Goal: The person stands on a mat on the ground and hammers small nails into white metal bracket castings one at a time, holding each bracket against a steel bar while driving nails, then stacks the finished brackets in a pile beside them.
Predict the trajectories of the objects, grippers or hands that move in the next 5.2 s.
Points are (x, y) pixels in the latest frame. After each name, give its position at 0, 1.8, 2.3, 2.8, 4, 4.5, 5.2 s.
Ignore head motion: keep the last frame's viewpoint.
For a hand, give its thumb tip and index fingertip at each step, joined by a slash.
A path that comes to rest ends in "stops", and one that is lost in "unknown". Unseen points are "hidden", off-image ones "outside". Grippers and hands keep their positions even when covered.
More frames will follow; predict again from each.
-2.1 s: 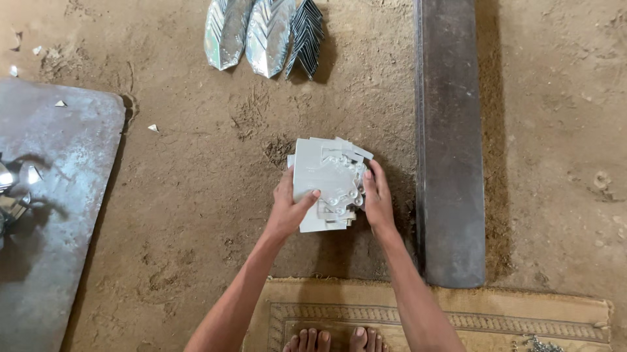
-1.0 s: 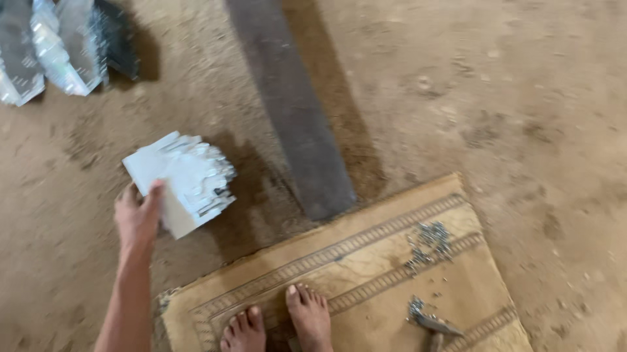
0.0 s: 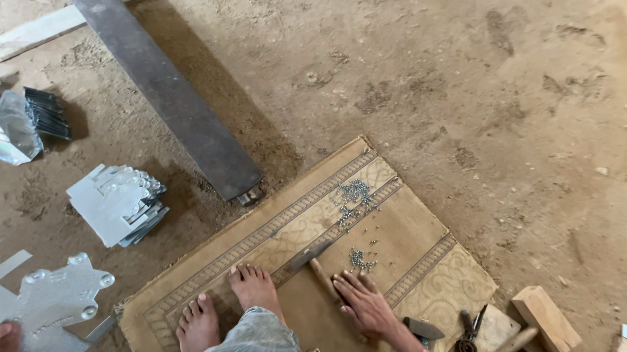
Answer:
white metal bracket: (47, 305) hidden (142, 161) (179, 151) (193, 151) (192, 148) (191, 146)
hammer with wooden handle: (321, 274) (266, 201) (266, 201) hidden (281, 215) (261, 180) (291, 154)
right hand: (332, 302)/(326, 271) (332, 194)/(340, 178) (385, 158)/(380, 156) (317, 159)/(308, 155) (213, 249)/(215, 234) (290, 214)/(299, 212) (270, 182)/(288, 168)

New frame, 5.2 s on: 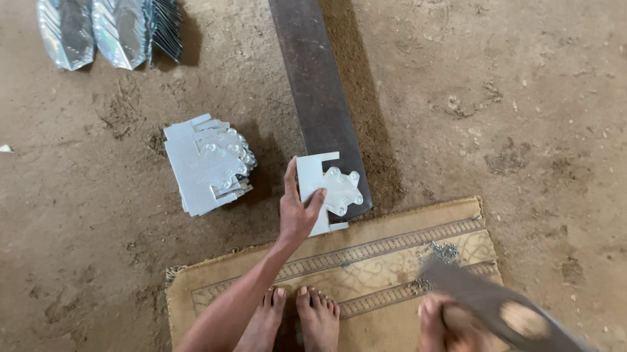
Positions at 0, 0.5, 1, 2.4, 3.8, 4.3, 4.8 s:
white metal bracket: (327, 193) (322, 194) (320, 196) (322, 197) (319, 219) (316, 219) (315, 215)
hammer with wooden handle: (480, 318) (358, 283) (366, 272) (403, 280) (395, 256) (395, 256) (379, 275)
left hand: (322, 190)/(292, 157) (319, 191)/(292, 156) (318, 192)/(293, 155) (318, 193)/(295, 157) (318, 207)/(297, 177) (317, 208)/(299, 175) (317, 206)/(300, 169)
right hand: (425, 309)/(442, 295) (372, 301)/(377, 295) (353, 273)/(350, 269) (398, 315)/(395, 312) (406, 291)/(395, 300) (355, 236)/(353, 230) (376, 308)/(389, 302)

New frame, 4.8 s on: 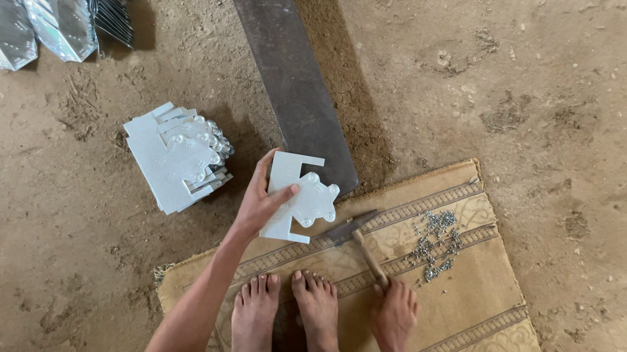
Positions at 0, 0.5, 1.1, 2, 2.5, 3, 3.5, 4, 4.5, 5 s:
white metal bracket: (297, 198) (299, 197) (298, 196) (311, 211) (311, 210) (306, 213) (307, 211) (306, 209) (271, 217) (101, 282)
hammer with wooden handle: (367, 252) (433, 298) (379, 234) (358, 260) (358, 260) (358, 260) (402, 294) (416, 295) (351, 257) (314, 246)
left hand: (297, 188)/(276, 150) (299, 189)/(277, 149) (299, 186)/(280, 145) (311, 203)/(297, 157) (314, 204)/(302, 158) (310, 206)/(299, 158) (313, 202)/(302, 156) (313, 200)/(302, 154) (264, 215)/(251, 170) (132, 217)/(114, 204)
right hand: (371, 282)/(385, 275) (397, 293)/(397, 289) (396, 278)/(402, 274) (408, 266)/(409, 264) (382, 254)/(386, 251) (347, 248)/(362, 227) (404, 305)/(405, 295) (422, 298)/(432, 278) (367, 265)/(373, 258) (420, 245)/(425, 243)

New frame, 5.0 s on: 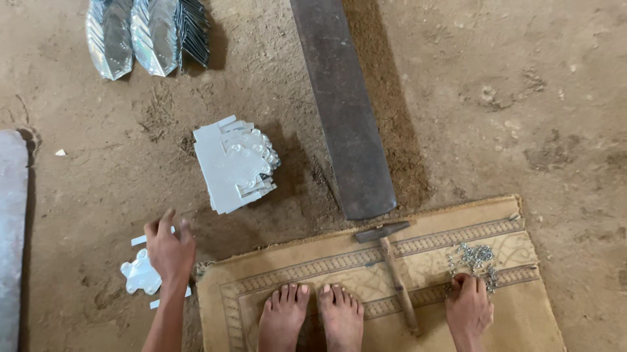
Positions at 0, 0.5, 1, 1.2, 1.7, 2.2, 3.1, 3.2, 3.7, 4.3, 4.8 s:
white metal bracket: (232, 164) (215, 179) (259, 163) (239, 173) (346, 184) (347, 180) (346, 179) (347, 179) (347, 180) (343, 199) (342, 199)
hammer with wooden handle: (393, 266) (393, 266) (392, 258) (391, 262) (398, 263) (461, 291) (479, 308) (409, 253) outside (400, 285) (400, 285)
small nail: hidden (369, 208) (359, 198) (359, 198) hidden hidden hidden hidden hidden hidden hidden
left hand: (188, 215)/(173, 202) (217, 171)/(192, 175) (264, 163)/(244, 148) (234, 170)/(208, 154) (336, 176)/(311, 144) (340, 174)/(314, 142) (340, 172)/(315, 137) (340, 171)/(314, 137) (340, 173)/(315, 139) (338, 192)/(317, 157) (337, 192)/(316, 157)
right hand: (454, 278)/(459, 277) (369, 214)/(369, 210) (390, 276)/(404, 260) (395, 294)/(411, 279) (404, 292)/(415, 292) (453, 312)/(440, 302) (429, 308)/(425, 303) (408, 286)/(410, 286) (436, 301)/(442, 294) (466, 283)/(472, 285) (474, 303)/(478, 299)

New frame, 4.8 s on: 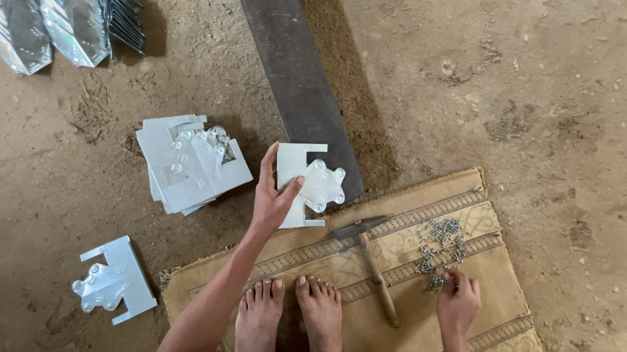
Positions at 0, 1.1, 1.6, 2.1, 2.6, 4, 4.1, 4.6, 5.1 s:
white metal bracket: (308, 185) (307, 183) (310, 185) (310, 183) (306, 206) (307, 203) (306, 203) (307, 202) (319, 219)
hammer with wooden handle: (374, 264) (374, 256) (395, 257) (486, 323) (366, 265) (429, 293) (373, 232) (424, 289) (379, 265)
left hand: (301, 179)/(277, 144) (300, 177)/(275, 145) (302, 179)/(277, 143) (304, 179)/(280, 144) (301, 196)/(281, 161) (302, 194)/(283, 157) (302, 194)/(284, 157) (303, 194)/(286, 155) (315, 212)/(304, 171)
right hand: (444, 272)/(447, 268) (378, 278)/(392, 273) (401, 291)/(394, 291) (435, 295)/(420, 282) (398, 273)/(385, 280) (402, 297)/(400, 292) (392, 285)/(395, 286) (404, 283)/(404, 275) (419, 302)/(423, 299)

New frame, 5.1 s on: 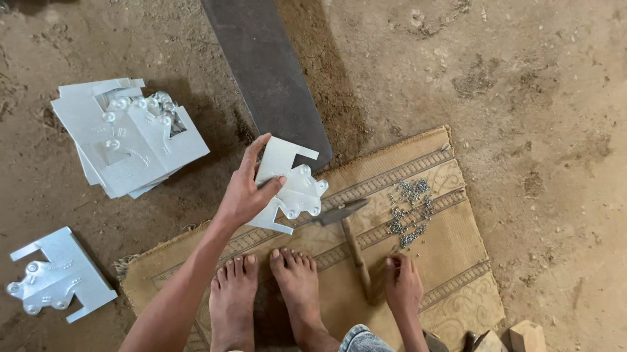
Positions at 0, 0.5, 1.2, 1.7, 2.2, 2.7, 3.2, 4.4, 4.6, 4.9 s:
white metal bracket: (286, 188) (280, 193) (269, 187) (228, 182) (282, 188) (264, 196) (275, 186) (29, 207) (32, 281) (38, 277)
hammer with wooden handle: (354, 246) (354, 246) (362, 241) (344, 230) (346, 238) (349, 238) (352, 239) (346, 222) (354, 222) (354, 222)
left hand: (282, 180)/(266, 136) (277, 183)/(263, 137) (267, 180)/(256, 131) (227, 172)/(222, 126) (284, 180)/(272, 132) (266, 188)/(254, 137) (281, 179)/(268, 130) (83, 226)/(24, 188) (58, 254)/(21, 228) (99, 158)/(15, 136)
right hand: (390, 259)/(394, 257) (314, 211)/(319, 205) (370, 274)/(369, 269) (363, 261)/(371, 252) (391, 233)/(393, 230) (299, 191)/(302, 176) (363, 265)/(367, 262) (360, 241)/(363, 237) (394, 235)/(404, 226) (401, 241)/(406, 242)

